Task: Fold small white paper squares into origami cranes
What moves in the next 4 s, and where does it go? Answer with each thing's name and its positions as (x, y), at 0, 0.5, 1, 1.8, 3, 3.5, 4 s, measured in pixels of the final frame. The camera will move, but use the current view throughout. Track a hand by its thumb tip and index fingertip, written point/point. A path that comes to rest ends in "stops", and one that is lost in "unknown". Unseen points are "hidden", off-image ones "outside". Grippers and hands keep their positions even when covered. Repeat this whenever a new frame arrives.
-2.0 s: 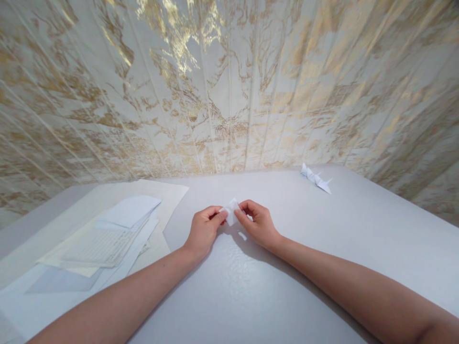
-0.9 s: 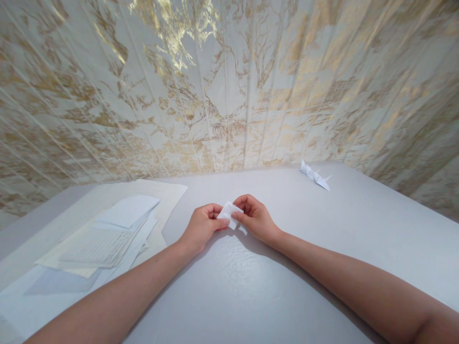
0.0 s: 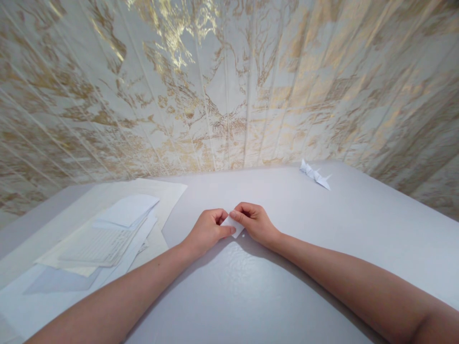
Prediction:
small folded white paper: (233, 225) (229, 215) (229, 212) (232, 214) (227, 214) (226, 217) (235, 235)
left hand: (238, 229)/(230, 228) (233, 217)/(227, 216) (233, 223)/(227, 214) (231, 213)/(226, 217) (233, 223)/(227, 220) (230, 224)/(225, 226) (219, 237)/(225, 243)
right hand: (230, 212)/(236, 221) (231, 212)/(237, 216) (233, 210)/(239, 214) (236, 208)/(241, 214) (228, 222)/(234, 221) (234, 215)/(235, 222) (244, 226)/(234, 230)

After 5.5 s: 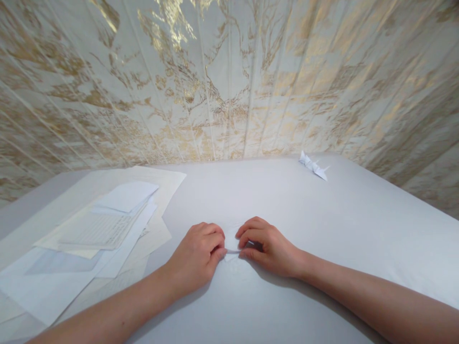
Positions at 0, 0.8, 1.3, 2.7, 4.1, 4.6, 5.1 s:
left hand: (223, 247)/(223, 255) (227, 243)/(224, 249) (226, 242)/(223, 249) (225, 243)/(222, 249) (223, 247)/(224, 244) (232, 263)/(226, 252) (221, 250)/(230, 251)
right hand: (241, 253)/(240, 254) (244, 248)/(242, 255) (246, 247)/(242, 252) (240, 245)/(239, 247) (244, 246)/(231, 248) (243, 240)/(232, 242) (237, 261)/(235, 253)

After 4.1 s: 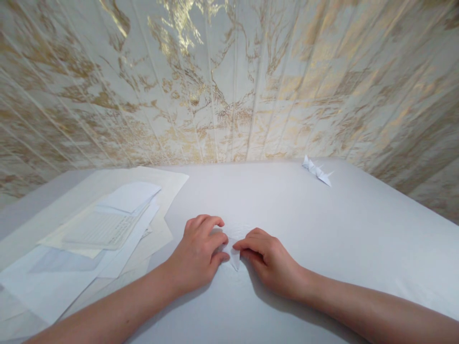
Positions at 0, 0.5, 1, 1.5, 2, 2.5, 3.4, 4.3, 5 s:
left hand: (225, 251)/(226, 247) (233, 267)/(227, 256) (222, 253)/(232, 255) (227, 258)/(231, 256) (221, 258)/(223, 261) (224, 253)/(224, 257) (225, 250)/(224, 256) (229, 249)/(223, 256) (232, 248)/(223, 254)
right hand: (245, 251)/(232, 252) (245, 244)/(233, 246) (238, 266)/(237, 257) (239, 260)/(237, 258) (242, 256)/(240, 263) (243, 251)/(243, 262) (243, 248)/(244, 259) (246, 253)/(240, 248) (243, 249)/(244, 260)

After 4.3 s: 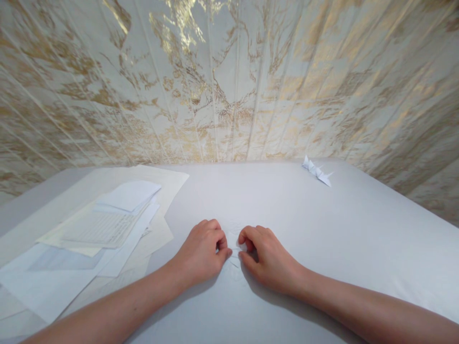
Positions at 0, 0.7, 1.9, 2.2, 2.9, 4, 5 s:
left hand: (229, 249)/(223, 255) (232, 248)/(223, 253) (232, 251)/(224, 255) (232, 251)/(224, 254) (223, 254)/(221, 249) (223, 257)/(221, 256) (223, 249)/(222, 255)
right hand: (246, 253)/(240, 248) (243, 249)/(244, 259) (253, 266)/(243, 267) (255, 262)/(242, 262) (238, 285)/(236, 258) (239, 262)/(239, 250) (240, 251)/(242, 261)

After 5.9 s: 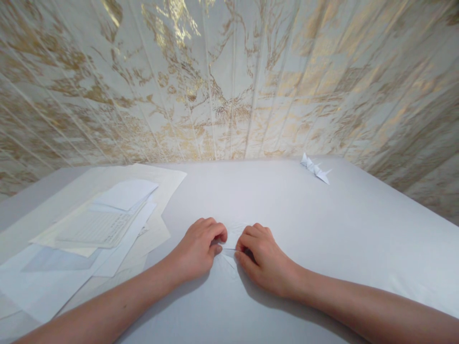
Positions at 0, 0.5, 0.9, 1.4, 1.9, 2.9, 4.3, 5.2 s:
small folded white paper: (229, 248) (233, 251) (234, 251) (234, 253) (236, 251) (238, 250) (233, 224) (235, 228)
left hand: (217, 246)/(224, 247) (216, 248)/(228, 260) (215, 248)/(230, 259) (225, 252)/(230, 258) (232, 251)/(230, 257) (239, 254)/(230, 257) (240, 231)/(234, 232) (241, 237)/(233, 237)
right hand: (239, 250)/(239, 259) (240, 248)/(239, 258) (240, 249)/(239, 258) (241, 251)/(242, 258) (251, 243)/(243, 248) (250, 243)/(240, 248) (249, 231)/(251, 225) (247, 232)/(254, 223)

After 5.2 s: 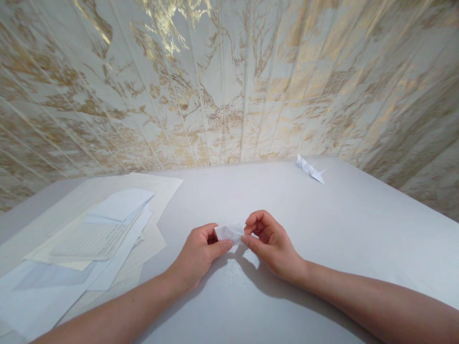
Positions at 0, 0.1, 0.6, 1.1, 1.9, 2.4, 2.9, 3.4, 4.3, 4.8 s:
small folded white paper: (230, 234) (231, 234) (236, 241) (241, 249) (232, 236) (229, 239) (227, 235) stops
left hand: (237, 242)/(229, 243) (237, 243)/(230, 243) (242, 249)/(233, 250) (242, 251)/(232, 262) (221, 238)/(224, 248) (219, 254)/(223, 252) (218, 236)/(223, 244) (225, 243)/(222, 247) (221, 237)/(220, 244) (221, 238)/(221, 242)
right hand: (242, 237)/(249, 228) (242, 237)/(250, 229) (233, 248)/(238, 238) (236, 242)/(243, 250) (246, 239)/(239, 242) (238, 244)/(236, 251) (239, 238)/(234, 245) (235, 233)/(233, 239) (234, 231)/(232, 236) (234, 232)/(232, 235)

